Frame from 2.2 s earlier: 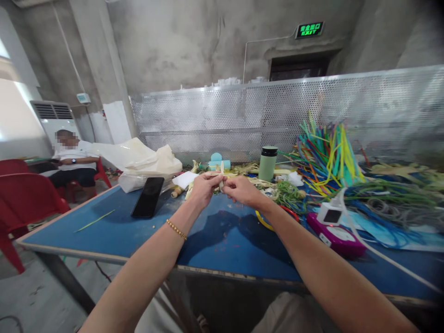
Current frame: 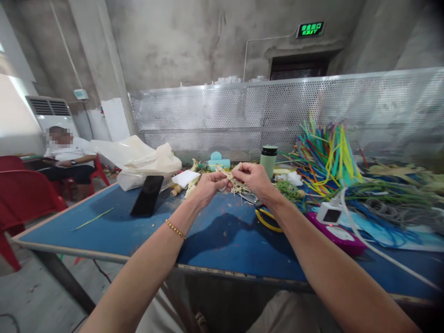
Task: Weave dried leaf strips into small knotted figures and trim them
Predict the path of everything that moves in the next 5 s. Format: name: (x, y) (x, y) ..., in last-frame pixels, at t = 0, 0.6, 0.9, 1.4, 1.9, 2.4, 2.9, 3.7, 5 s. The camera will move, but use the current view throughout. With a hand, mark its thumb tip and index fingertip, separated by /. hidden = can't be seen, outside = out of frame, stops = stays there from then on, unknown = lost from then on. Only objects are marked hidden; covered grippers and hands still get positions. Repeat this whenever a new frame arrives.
left hand: (231, 182)/(232, 181) (231, 181)/(231, 183) (233, 183)/(234, 183) (232, 178)/(232, 185) (235, 186)/(232, 189) (237, 190)/(232, 192) (228, 177)/(227, 179) (229, 175)/(228, 181) (230, 177)/(226, 176)
right hand: (230, 172)/(237, 178) (234, 164)/(234, 171) (229, 172)/(233, 177) (229, 171)/(234, 178) (227, 173)/(234, 182) (226, 175)/(231, 184) (232, 163)/(232, 175) (231, 172)/(236, 180) (224, 182)/(231, 191)

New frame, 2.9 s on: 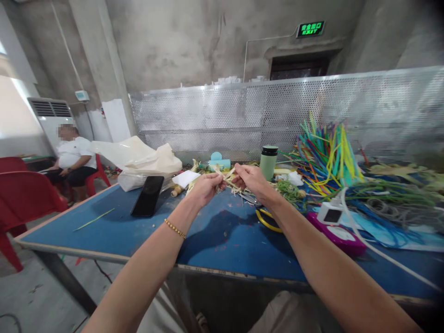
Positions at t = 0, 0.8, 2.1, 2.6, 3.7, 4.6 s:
right hand: (232, 163)/(232, 175) (231, 172)/(236, 181) (224, 183)/(231, 192) (225, 186)/(233, 192) (227, 172)/(234, 180) (227, 173)/(233, 179)

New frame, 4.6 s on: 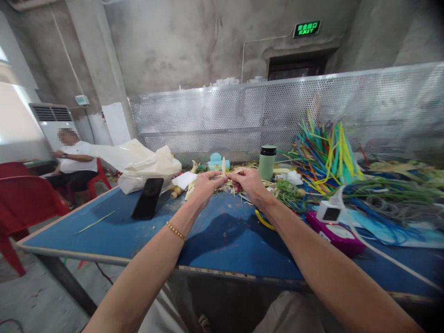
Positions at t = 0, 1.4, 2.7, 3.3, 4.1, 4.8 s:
pale woven leaf-strip figure: (224, 174) (227, 180) (227, 179) (228, 183) (227, 186) (229, 187)
left hand: (230, 178)/(228, 177) (233, 184)/(229, 187) (230, 185)/(228, 186) (233, 184)/(229, 188) (233, 190)/(227, 193) (235, 192)/(230, 195)

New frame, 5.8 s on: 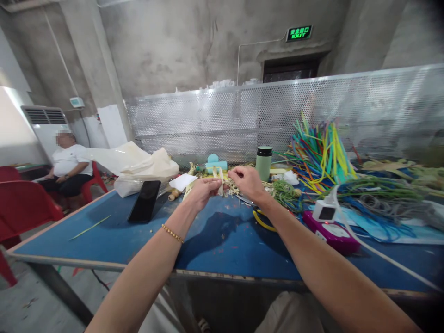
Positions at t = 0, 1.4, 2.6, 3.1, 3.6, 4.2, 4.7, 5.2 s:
right hand: (229, 173)/(231, 180) (220, 183)/(225, 189) (222, 183)/(225, 189) (222, 185)/(224, 190) (223, 188)/(223, 192) (223, 183)/(225, 186) stops

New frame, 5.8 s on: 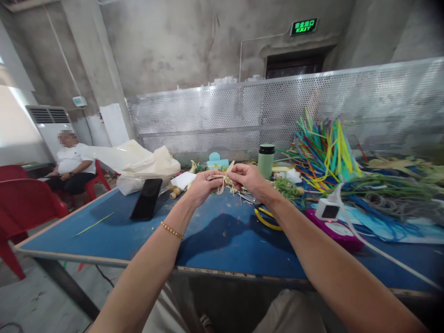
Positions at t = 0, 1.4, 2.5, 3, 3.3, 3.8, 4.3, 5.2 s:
left hand: (227, 182)/(226, 178) (227, 179)/(227, 178) (226, 177)/(224, 178) (229, 178)/(228, 184) (230, 182)/(227, 185) (230, 184)/(225, 188) (231, 185)/(225, 189) (226, 176)/(226, 181)
right hand: (226, 174)/(231, 178) (226, 173)/(229, 179) (232, 166)/(235, 173) (224, 174)/(231, 178) stops

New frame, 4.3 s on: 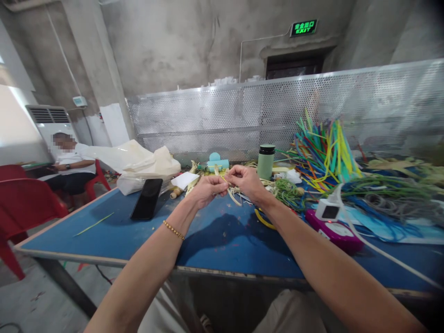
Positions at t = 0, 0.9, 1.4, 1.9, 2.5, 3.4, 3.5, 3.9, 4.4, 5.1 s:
left hand: (231, 186)/(226, 189) (227, 177)/(227, 181) (230, 184)/(226, 188) (229, 186)/(226, 187) (229, 180)/(226, 184) (230, 182)/(227, 184) (230, 182)/(227, 184) (228, 180)/(225, 181) (224, 177)/(220, 182) (224, 178)/(220, 180)

